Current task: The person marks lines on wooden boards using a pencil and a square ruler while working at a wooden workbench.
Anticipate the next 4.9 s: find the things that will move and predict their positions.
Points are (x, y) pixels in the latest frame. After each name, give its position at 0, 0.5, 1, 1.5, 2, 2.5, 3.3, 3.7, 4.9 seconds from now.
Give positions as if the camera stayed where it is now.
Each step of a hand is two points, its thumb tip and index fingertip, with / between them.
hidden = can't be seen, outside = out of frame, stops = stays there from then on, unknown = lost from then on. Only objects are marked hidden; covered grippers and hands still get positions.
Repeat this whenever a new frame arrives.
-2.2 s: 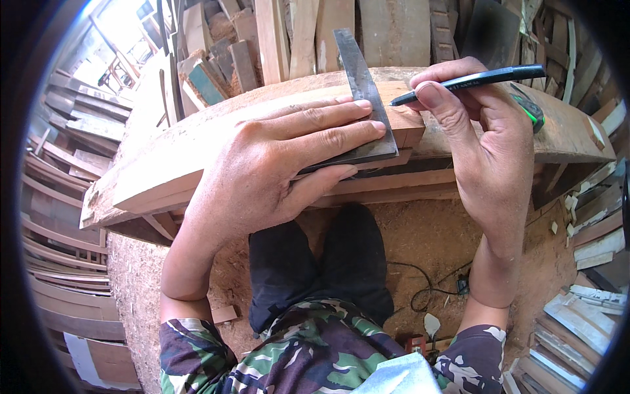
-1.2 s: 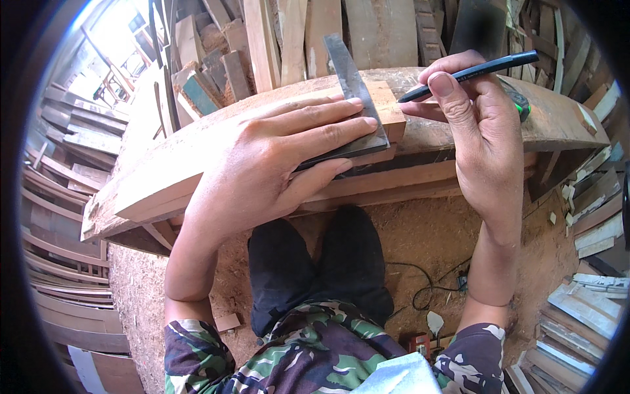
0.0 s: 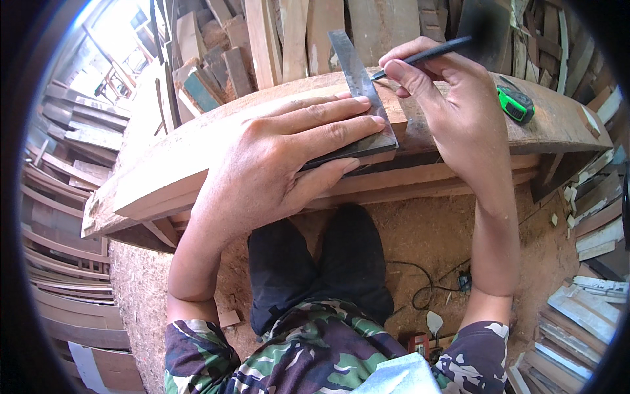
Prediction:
black pen: (421, 56) (474, 104) (418, 107) (432, 122) (430, 99) (428, 111) (486, 169) (357, 205) (339, 206)
metal try square: (375, 111) (374, 109) (176, 114) (169, 123) (180, 65) (159, 82) (286, 123) (289, 123) (292, 123)
light wooden board with marked lines: (266, 133) (266, 133) (248, 138) (238, 138) (234, 114) (232, 141) (251, 140) stops
left hand: (343, 163)/(376, 122) (349, 160)/(377, 119) (164, 147)/(158, 131) (149, 143)/(144, 134) (155, 85)/(153, 85) (124, 104)/(131, 107) (255, 114)/(238, 99) (257, 118)/(238, 104) (258, 119)/(233, 106)
right hand: (392, 65)/(389, 66) (435, 107)/(425, 108) (384, 149)/(390, 98) (393, 133)/(402, 96) (390, 99)/(406, 72) (391, 101)/(395, 80) (487, 159)/(487, 111) (347, 186)/(356, 171) (342, 182)/(327, 174)

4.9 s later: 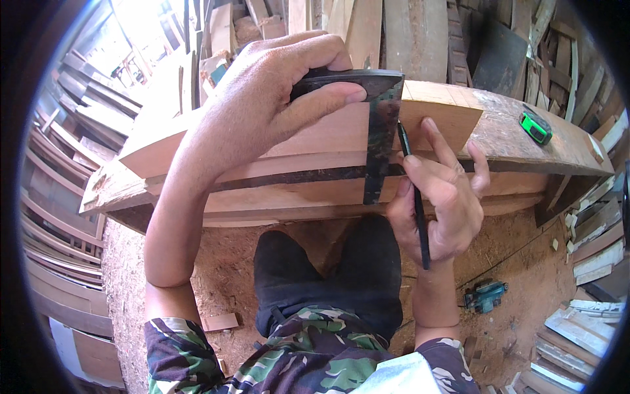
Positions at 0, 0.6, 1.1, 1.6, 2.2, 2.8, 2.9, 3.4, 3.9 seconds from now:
black pen: (415, 193) (433, 183) (430, 179) (432, 179) (424, 196) (513, 181) (505, 182) (489, 182) (480, 182)
metal try square: (384, 108) (392, 108) (393, 107) (394, 107) (392, 108) (415, 110) (428, 111) stops
left hand: (352, 97)/(323, 80) (360, 91)/(330, 81) (368, 93)/(337, 76) (362, 92)/(337, 78) (368, 98)/(332, 83) (399, 93)/(365, 75) (412, 92)/(377, 74) (416, 96)/(380, 76) (416, 95)/(379, 77)
right hand: (416, 172)/(413, 160) (425, 164)/(431, 153) (422, 163)/(426, 150) (416, 161)/(426, 148) (421, 171)/(417, 159) (499, 154)/(504, 137) (494, 160)/(498, 136) (475, 162)/(478, 144) (463, 161)/(468, 143)

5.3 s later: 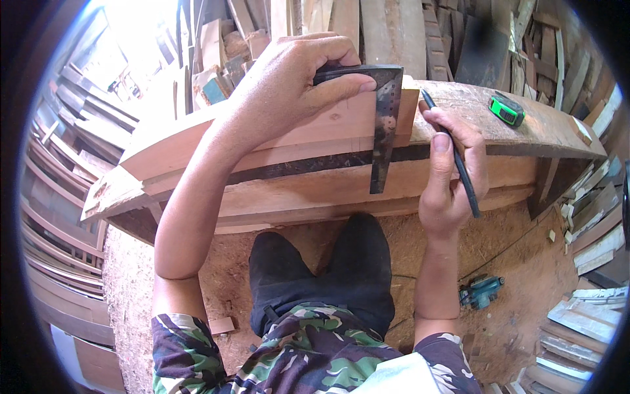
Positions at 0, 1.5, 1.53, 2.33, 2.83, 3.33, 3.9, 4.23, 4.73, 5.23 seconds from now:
black pen: (457, 153) (416, 191) (415, 192) (448, 222) (475, 215) (461, 215) (449, 218) (416, 198) (444, 182) (400, 186)
metal try square: (388, 100) (389, 102) (389, 103) (436, 220) (480, 232) (461, 222) (421, 193) (388, 162) (343, 110) (346, 108)
light wooden board with marked lines: (285, 124) (285, 124) (285, 124) (256, 124) (256, 181) (272, 120) (282, 127) (288, 129) stops
left hand: (368, 86)/(336, 80) (370, 89)/(338, 82) (368, 89)/(339, 81) (323, 122)/(281, 71) (240, 113)/(251, 129) (200, 139)/(221, 100) (198, 146)/(215, 92) (323, 171)/(330, 121) (302, 99)/(297, 89) (313, 102)/(303, 90)
right hand: (439, 133)/(438, 115) (409, 182)/(406, 162) (410, 184)/(406, 164) (436, 208)/(447, 184) (469, 206)/(471, 183) (451, 200)/(456, 179) (402, 206)/(439, 190) (358, 183)/(401, 154) (429, 160)/(449, 129) (389, 174)/(402, 158)

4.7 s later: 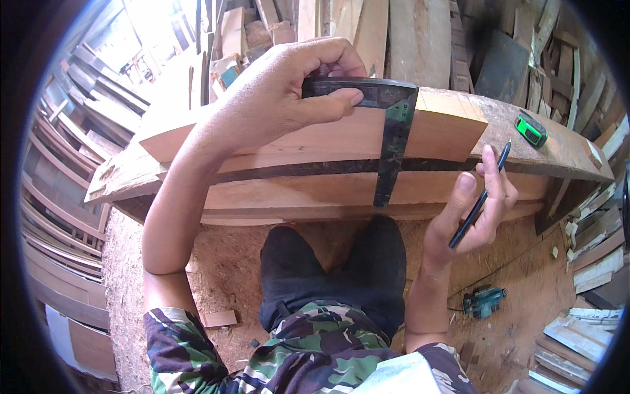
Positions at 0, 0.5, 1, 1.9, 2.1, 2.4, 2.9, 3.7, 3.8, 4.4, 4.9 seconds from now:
black pen: (482, 197) (448, 198) (435, 190) (441, 199) (443, 196) (441, 191) (441, 187) (479, 204) (479, 199) stops
metal try square: (399, 116) (403, 115) (404, 114) (409, 115) (414, 115) (413, 116) (414, 115) (425, 118) (440, 121) (450, 124) (449, 123)
left hand: (359, 99)/(352, 86) (371, 104)/(359, 89) (373, 101)/(362, 88) (372, 101)/(361, 88) (381, 99)/(369, 85) (381, 102)/(367, 88) (384, 101)/(369, 87) (396, 102)/(379, 86) (415, 103)/(397, 84) (422, 104)/(403, 91) (424, 106)/(404, 88)
right hand: (471, 175)/(491, 148) (436, 185)/(455, 172) (422, 171)/(434, 162) (429, 183)/(440, 173) (430, 181)/(445, 171) (425, 177)/(440, 167) (424, 173)/(437, 161) (464, 189)/(481, 171) (472, 186)/(488, 168) stops

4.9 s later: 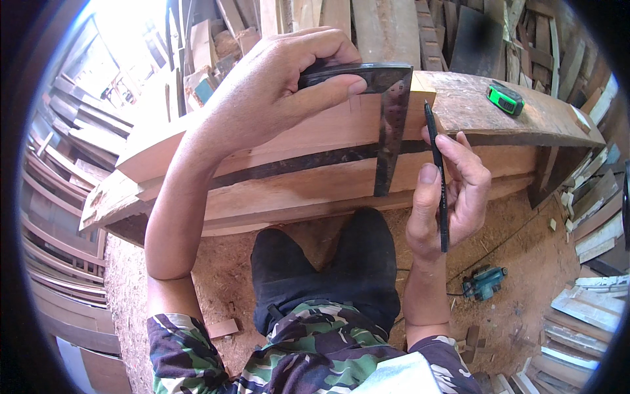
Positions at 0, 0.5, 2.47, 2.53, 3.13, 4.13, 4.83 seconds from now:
black pen: (440, 175) (432, 168) (437, 148) (436, 149) (437, 127) (421, 137) (419, 136)
metal try square: (395, 100) (393, 101) (373, 88) stops
light wooden board with marked lines: (287, 119) (287, 119) (287, 119) (287, 119) (264, 118) stops
left hand: (361, 87)/(342, 74) (357, 87)/(340, 79) (342, 70)/(326, 68) (342, 70)/(326, 67) stops
right hand: (428, 165)/(444, 138) (415, 160)/(425, 135) (421, 128)/(432, 107) (417, 129)/(429, 107) (399, 114)/(405, 95) (385, 124)/(396, 98) (401, 120)/(406, 96)

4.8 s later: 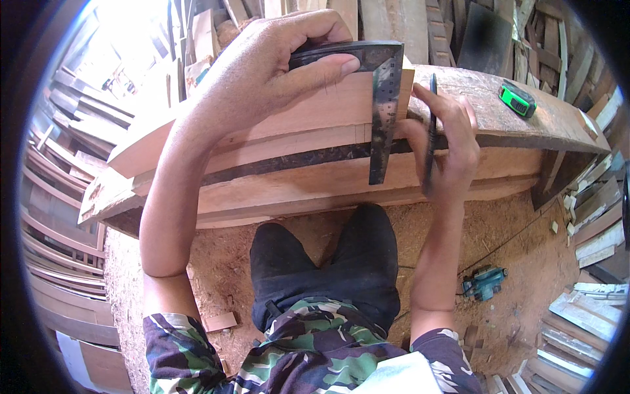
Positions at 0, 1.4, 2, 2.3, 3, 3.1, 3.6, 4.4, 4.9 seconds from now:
black pen: (432, 135) (440, 92) outside outside (419, 8) (443, 6) (492, 34) (432, 79) (463, 114)
metal try square: (387, 82) (299, 109) (297, 106) (296, 111) (295, 112) (294, 111) (333, 89) (339, 74) (367, 109)
light wooden board with marked lines: (271, 110) (255, 106) (253, 109) (253, 109) (253, 109) (253, 109) (253, 109) (274, 108) (245, 134)
left hand: (352, 66)/(336, 62) (251, 95)/(234, 92) (258, 87)/(249, 87) (259, 93)/(252, 94) (258, 92)/(249, 90) (257, 90)/(247, 91) (293, 62)/(286, 68) (293, 56)/(284, 70) (329, 88)/(326, 91)
right hand: (413, 117)/(419, 91) (398, 99)/(405, 53) outside/(403, 20) (354, 9)/(369, 37) (382, 19)/(387, 39) (404, 17)/(403, 39) (451, 28)/(434, 41) (400, 71)/(405, 82) (436, 97)/(436, 95)

